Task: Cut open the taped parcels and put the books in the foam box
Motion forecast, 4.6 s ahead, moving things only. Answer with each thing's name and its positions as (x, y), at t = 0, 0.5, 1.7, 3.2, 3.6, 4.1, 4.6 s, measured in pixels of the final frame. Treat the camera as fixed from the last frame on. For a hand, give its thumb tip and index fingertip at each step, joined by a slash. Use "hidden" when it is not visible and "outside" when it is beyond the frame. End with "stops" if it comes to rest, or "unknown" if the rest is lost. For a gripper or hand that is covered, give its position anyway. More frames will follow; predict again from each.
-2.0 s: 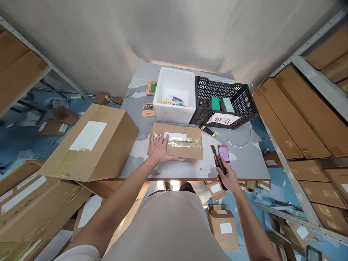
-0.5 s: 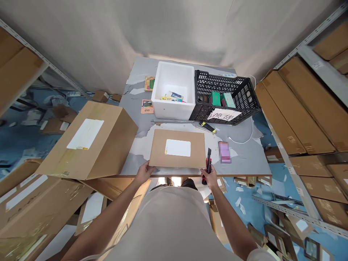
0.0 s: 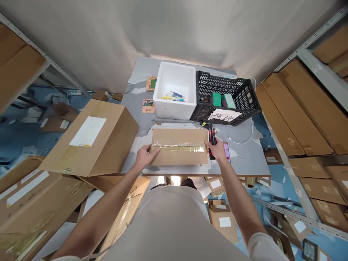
small taped cardboard box: (179, 146) (180, 140) (179, 139) (179, 139) (179, 139) (177, 138) (181, 145)
red and black utility knife: (212, 141) hidden (192, 138) (216, 151) (226, 160) (205, 148) (205, 146)
left hand: (159, 149)/(156, 148) (164, 147)/(159, 139) (171, 156)/(169, 146) (178, 158)/(173, 137) (179, 155)/(173, 137) (153, 130)/(155, 129) (163, 158)/(160, 157)

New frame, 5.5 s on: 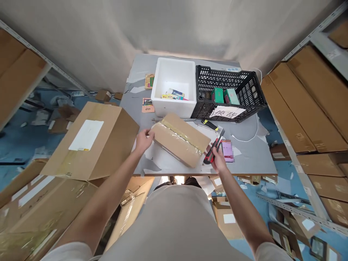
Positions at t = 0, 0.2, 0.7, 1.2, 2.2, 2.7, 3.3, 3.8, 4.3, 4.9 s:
small taped cardboard box: (180, 140) (179, 138) (179, 136) (179, 136) (179, 137) (179, 138) (178, 137) (179, 132) stops
red and black utility knife: (214, 147) (212, 130) (216, 151) (215, 152) (218, 157) (221, 158) (209, 164) stops
left hand: (154, 134)/(153, 132) (155, 149)/(149, 143) (178, 153)/(172, 134) unknown
right hand: (214, 147)/(213, 145) (211, 131)/(210, 130) (213, 151)/(214, 142) (213, 150)/(214, 143) (215, 157)/(212, 148) (220, 160)/(221, 152) (202, 140)/(206, 128) (198, 110)/(200, 108) (193, 143)/(192, 133) (198, 162)/(194, 158)

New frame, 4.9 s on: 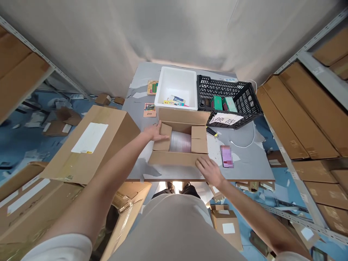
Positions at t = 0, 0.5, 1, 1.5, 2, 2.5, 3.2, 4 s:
left hand: (168, 136)/(160, 120) (171, 142)/(166, 126) (160, 140)/(165, 118) (162, 143)/(159, 120) (161, 147)/(158, 121) (162, 146)/(158, 122) (161, 163)/(162, 131) (160, 163)/(163, 133)
right hand: (200, 166)/(196, 163) (189, 154)/(188, 146) (203, 152)/(205, 141) (202, 161)/(205, 142) unknown

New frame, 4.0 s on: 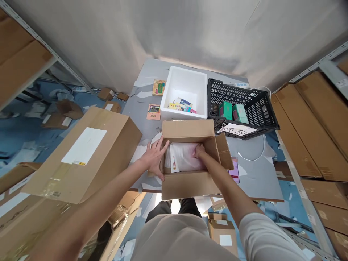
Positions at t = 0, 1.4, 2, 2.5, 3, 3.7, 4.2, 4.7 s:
small taped cardboard box: (190, 158) (172, 170) stops
pink and white book: hidden (214, 150) (192, 162) (222, 151) (213, 145) (200, 164) (195, 159) (203, 166)
white translucent wrapping sheet: (186, 157) (229, 154) (201, 138) (136, 165) (140, 172) stops
left hand: (163, 177)/(168, 141) (217, 206)/(207, 162) (184, 176)/(189, 169) (128, 191)/(127, 176) (150, 186)/(141, 188) (169, 193)/(173, 179) (168, 200)/(184, 187) (182, 203)/(184, 188)
right hand: (192, 157)/(197, 145) (232, 194)/(231, 182) (235, 179)/(226, 167) (256, 181)/(253, 169) (237, 177)/(237, 164) (271, 174)/(256, 156) (249, 171)/(243, 162) (255, 160)/(245, 152)

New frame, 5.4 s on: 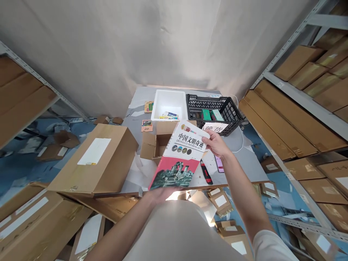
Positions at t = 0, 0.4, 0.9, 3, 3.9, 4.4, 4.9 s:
small taped cardboard box: (159, 144) (159, 144) (159, 144) hidden outside hidden hidden
pink and white book: (181, 157) (183, 153) (173, 136) (173, 115) stops
white translucent wrapping sheet: (141, 171) (141, 171) (141, 171) hidden (271, 249) hidden hidden
left hand: (169, 167)/(182, 167) (165, 170)/(166, 168) (161, 151)/(162, 151) unknown
right hand: (202, 138)/(200, 134) (200, 132)/(198, 126) (186, 149)/(186, 139) unknown

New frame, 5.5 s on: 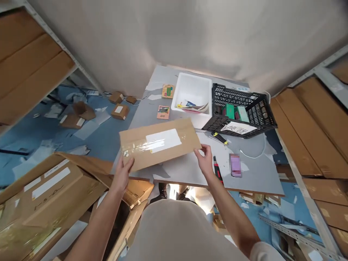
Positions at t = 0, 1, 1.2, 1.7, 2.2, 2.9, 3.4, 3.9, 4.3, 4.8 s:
large taped cardboard box with labels: (160, 144) (192, 151) (192, 156) (189, 155) (189, 155) (193, 154) (194, 152) (193, 151) (190, 154) (189, 155)
left hand: (134, 158)/(130, 149) (171, 166)/(168, 158) (169, 156)/(167, 153) (171, 146)/(169, 150) (163, 173)/(162, 164) (168, 144)/(165, 150) (164, 144)/(165, 148) (168, 164)/(166, 160) (168, 145)/(166, 150) (163, 153)/(164, 151)

